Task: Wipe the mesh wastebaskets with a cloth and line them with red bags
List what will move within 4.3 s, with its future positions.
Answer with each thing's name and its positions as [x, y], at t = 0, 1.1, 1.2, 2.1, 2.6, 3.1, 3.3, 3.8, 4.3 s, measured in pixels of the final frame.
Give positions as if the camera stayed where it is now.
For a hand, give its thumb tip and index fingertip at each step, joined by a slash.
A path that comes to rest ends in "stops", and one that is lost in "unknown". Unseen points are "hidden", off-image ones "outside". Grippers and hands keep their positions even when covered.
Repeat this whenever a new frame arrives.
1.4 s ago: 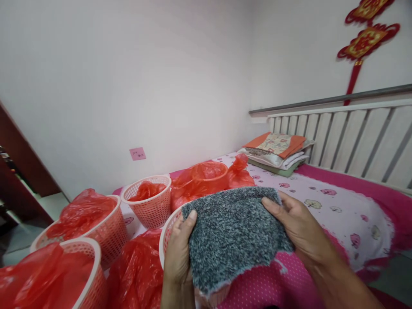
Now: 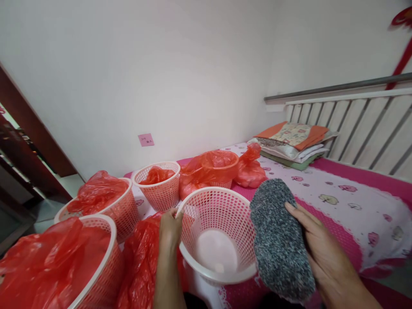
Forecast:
gray speckled cloth: [280, 240] [261, 206] [259, 197] [217, 209] [217, 208] [218, 211] [218, 212] [220, 208] [237, 201]
empty pale pink mesh wastebasket: hidden [239, 253] [240, 253] [244, 259] [246, 261] stops
right hand: [281, 204]/[277, 198] [260, 180]/[259, 177] [255, 176]/[255, 172] [228, 195]/[221, 194] [213, 237]/[197, 200] [215, 211]/[200, 201] [216, 222]/[199, 200] [213, 208]/[201, 200] [236, 194]/[224, 191]

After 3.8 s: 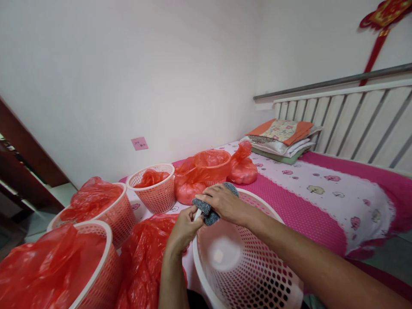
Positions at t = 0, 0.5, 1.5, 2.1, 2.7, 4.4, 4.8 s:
gray speckled cloth: [211, 204] [227, 196] [220, 202] [232, 196] [266, 220] [241, 199] [261, 222]
empty pale pink mesh wastebasket: [241, 252] [240, 251] [239, 252] [240, 250] [237, 250] [232, 244] [231, 243]
left hand: [206, 217]/[210, 211] [202, 218]/[208, 208] [200, 217]/[208, 206] [201, 216]/[208, 207] [200, 212]/[204, 206] [198, 206]/[200, 200] [199, 205]/[198, 200]
right hand: [206, 206]/[194, 199] [227, 191]/[216, 189] [217, 199]/[209, 190] [228, 194]/[224, 186] [264, 206]/[263, 202] [248, 201]/[240, 184] [263, 216]/[261, 201]

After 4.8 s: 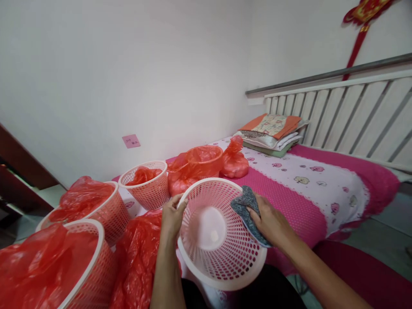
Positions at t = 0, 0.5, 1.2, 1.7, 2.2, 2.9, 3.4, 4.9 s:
gray speckled cloth: [248, 212] [237, 221] [190, 258] [225, 280] [256, 274] [265, 248] [261, 232] [253, 237]
empty pale pink mesh wastebasket: [220, 233] [218, 227] [225, 226] [224, 228] [225, 228] [223, 228] [225, 228] [201, 214]
left hand: [189, 199]/[189, 194] [190, 198]/[192, 195] [193, 199]/[194, 193] [192, 195]/[192, 190] [191, 195]/[192, 190] [192, 196]/[192, 191] [194, 196]/[194, 191] [180, 195]/[180, 192]
right hand: [250, 207]/[249, 192] [239, 208]/[231, 197] [207, 279]/[184, 262] outside/[223, 303] [293, 307]/[252, 292] [284, 264]/[261, 256] [274, 240]/[256, 235] [251, 209]/[235, 210]

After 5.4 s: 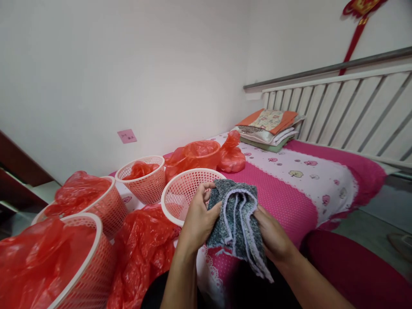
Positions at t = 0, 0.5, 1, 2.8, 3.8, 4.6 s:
gray speckled cloth: [237, 223] [237, 215] [230, 210] [250, 212] [215, 207] [207, 224]
empty pale pink mesh wastebasket: [195, 204] [195, 204] [195, 204] hidden [227, 222] [230, 229]
left hand: [229, 200]/[219, 191] [211, 195]/[201, 197] [204, 199]/[202, 185] unknown
right hand: [242, 201]/[233, 202] [253, 198]/[237, 199] [250, 205]/[247, 197] [253, 199]/[250, 192] [220, 208]/[211, 202] [206, 231]/[208, 229]

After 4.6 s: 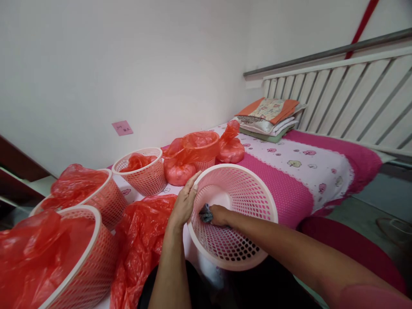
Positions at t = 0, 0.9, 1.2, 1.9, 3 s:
gray speckled cloth: [206, 214] [211, 220] [211, 222] hidden [241, 246]

